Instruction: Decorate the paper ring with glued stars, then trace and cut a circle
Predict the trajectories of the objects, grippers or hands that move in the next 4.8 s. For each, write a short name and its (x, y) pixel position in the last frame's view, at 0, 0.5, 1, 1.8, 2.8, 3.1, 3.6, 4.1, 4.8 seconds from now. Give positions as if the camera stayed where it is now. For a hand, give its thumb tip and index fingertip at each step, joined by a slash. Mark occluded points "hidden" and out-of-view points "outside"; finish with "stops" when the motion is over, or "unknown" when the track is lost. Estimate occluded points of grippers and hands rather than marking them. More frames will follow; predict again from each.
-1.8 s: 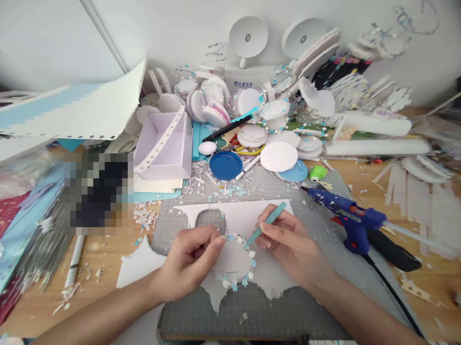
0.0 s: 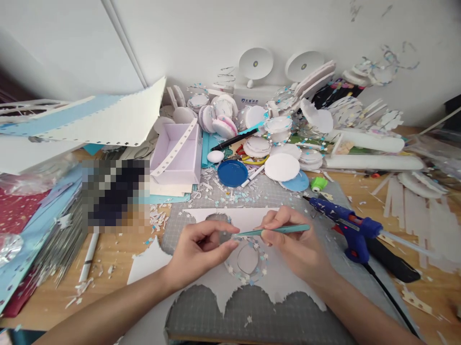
teal tweezers: (275, 230) (282, 224) (280, 232) (282, 260) (217, 272) (217, 271) (219, 281) (223, 287) (224, 289)
blue hot glue gun: (349, 224) (349, 224) (349, 224) (349, 224) (349, 224) (353, 225) (351, 218) (308, 227) (300, 229)
left hand: (234, 241)/(236, 233) (231, 233)/(236, 233) (233, 236)/(236, 235) (222, 231)/(225, 258) (226, 243)/(220, 264) (227, 242)/(221, 262) (231, 253)/(222, 272) (233, 269)/(214, 283) (234, 273)/(212, 283)
right hand: (266, 233)/(273, 235) (274, 225)/(279, 225) (267, 235)/(273, 235) (269, 250)/(261, 257) unknown

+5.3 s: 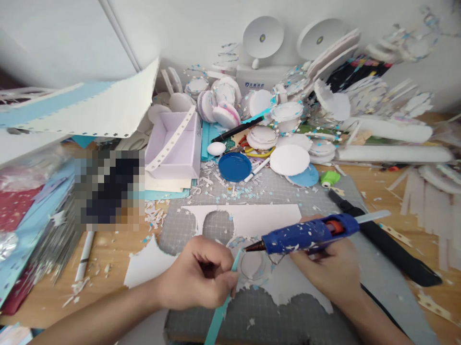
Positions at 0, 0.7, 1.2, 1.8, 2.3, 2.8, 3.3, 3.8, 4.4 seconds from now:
teal tweezers: (224, 297) (221, 302) (209, 278) (259, 303) (325, 321) (325, 217) (302, 230) (302, 233) (294, 230)
blue hot glue gun: (311, 235) (334, 229) (361, 222) stops
left hand: (236, 279)/(208, 287) (236, 276)/(215, 295) (221, 236)/(217, 262) (247, 232)/(236, 279) (276, 247)/(247, 295) (251, 264)/(243, 282) (244, 255)/(230, 273) stops
right hand: (288, 241)/(303, 263) (302, 227)/(312, 238) (347, 231)/(348, 222) (334, 308)/(347, 328) (300, 279)/(289, 287) (309, 218)/(309, 220) (287, 232)/(288, 233) (286, 235)/(287, 237) (283, 232)/(283, 232)

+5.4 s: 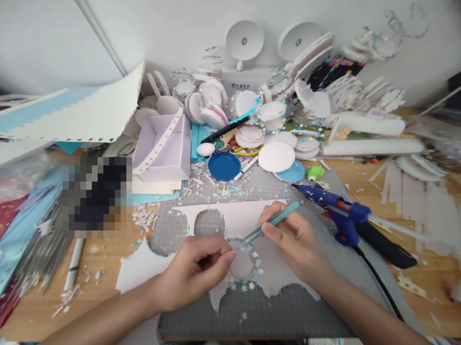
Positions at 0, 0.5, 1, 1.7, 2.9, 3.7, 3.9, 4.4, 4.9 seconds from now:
teal tweezers: (272, 221) (278, 207) (305, 207) (281, 176) (275, 189) (285, 212) (287, 224) (278, 223) (275, 227)
star-decorated ring: (243, 264) (239, 261) (228, 245) (229, 251) (236, 257) stops
left hand: (233, 255)/(221, 275) (228, 246)/(213, 267) (215, 227)/(209, 249) (220, 231)/(213, 253) (232, 247)/(234, 258) (225, 215)/(220, 202) (228, 219)/(225, 223) (227, 226)/(232, 232) (226, 227)/(231, 238)
right hand: (265, 226)/(266, 225) (274, 204)/(273, 209) (282, 205)/(295, 208) (261, 170)/(267, 176) (253, 184)/(262, 193) (259, 205)/(277, 217) (263, 219)/(283, 230) (264, 223)/(280, 225) (258, 225)/(273, 229)

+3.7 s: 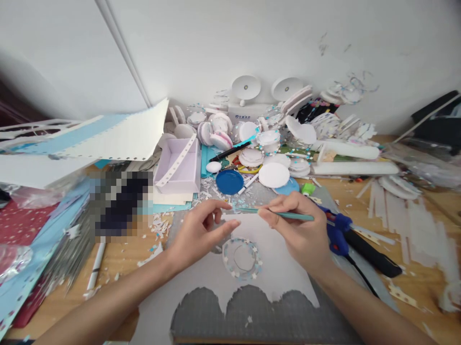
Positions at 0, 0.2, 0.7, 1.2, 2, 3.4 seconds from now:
teal tweezers: (281, 215) (282, 223) (277, 226) (275, 229) (290, 218) (272, 222)
left hand: (234, 220)/(230, 210) (238, 222)/(234, 226) (236, 229)/(240, 236) (235, 231)/(239, 241) (215, 208)/(218, 213) (168, 192)/(173, 192)
right hand: (262, 210)/(275, 219) (265, 219)/(280, 227) (266, 226)/(278, 228) (262, 228)/(273, 231) (279, 214)/(292, 219) (265, 221)/(276, 222)

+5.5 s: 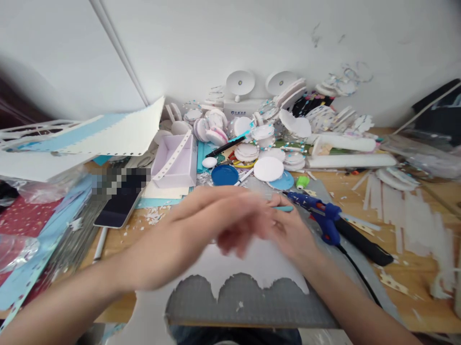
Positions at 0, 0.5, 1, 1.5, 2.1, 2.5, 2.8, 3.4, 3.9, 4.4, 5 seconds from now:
teal tweezers: (282, 209) (274, 217) (290, 256) (268, 265) (287, 266) (257, 253) (243, 287) (198, 248) (203, 259) (209, 264) (208, 264)
blue hot glue gun: (319, 211) (319, 211) (319, 211) (319, 211) (319, 211) (319, 211) (319, 211) (319, 209) (342, 186) (279, 214) (277, 215)
star-decorated ring: (238, 228) (238, 228) (238, 228) (215, 232) (230, 228) (238, 234) stops
left hand: (232, 197)/(236, 237) (239, 229)/(235, 243) (230, 226)/(211, 241) (216, 241)/(217, 236) (221, 244)/(217, 246) (243, 257)/(243, 241) (243, 258)/(232, 288) (213, 222)/(207, 243) (218, 233)/(210, 256) (225, 244)/(213, 268) (226, 243)/(214, 267)
right hand: (262, 207)/(273, 213) (271, 213)/(286, 220) (273, 242)/(278, 251) (258, 249)/(253, 262) (273, 250)/(271, 261) (266, 265)/(257, 280) (249, 290)/(237, 297) (310, 223)/(322, 217) (311, 199)/(321, 207) (270, 221)/(273, 221) (270, 223)/(273, 224)

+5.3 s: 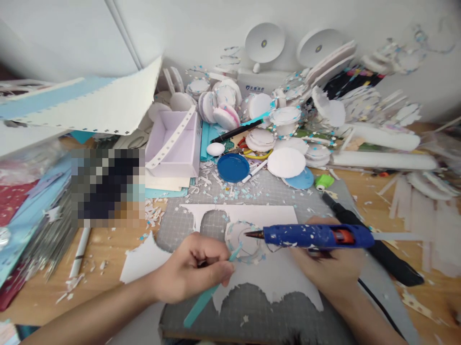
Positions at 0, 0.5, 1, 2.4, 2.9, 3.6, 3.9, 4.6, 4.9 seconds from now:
teal tweezers: (211, 289) (211, 305) (264, 328) (300, 228) (297, 228) (301, 217) (290, 221) (277, 231) (325, 220)
blue hot glue gun: (318, 237) (360, 225) stops
star-decorated ring: (245, 241) (245, 241) (245, 241) (248, 260) (247, 258) (245, 256) (242, 242) stops
left hand: (236, 264)/(218, 292) (228, 265)/(227, 297) (261, 250)/(278, 291) (240, 253)/(231, 273) (242, 251)/(233, 273) (241, 248)/(231, 269) (237, 233)/(230, 254) stops
right hand: (292, 231)/(300, 241) (339, 229)/(348, 222) (361, 317)/(402, 343) (289, 230)/(289, 230) (287, 228)/(287, 228) (295, 216)/(295, 217) (278, 219)/(277, 225) (259, 234)/(257, 249) (327, 201)/(293, 211)

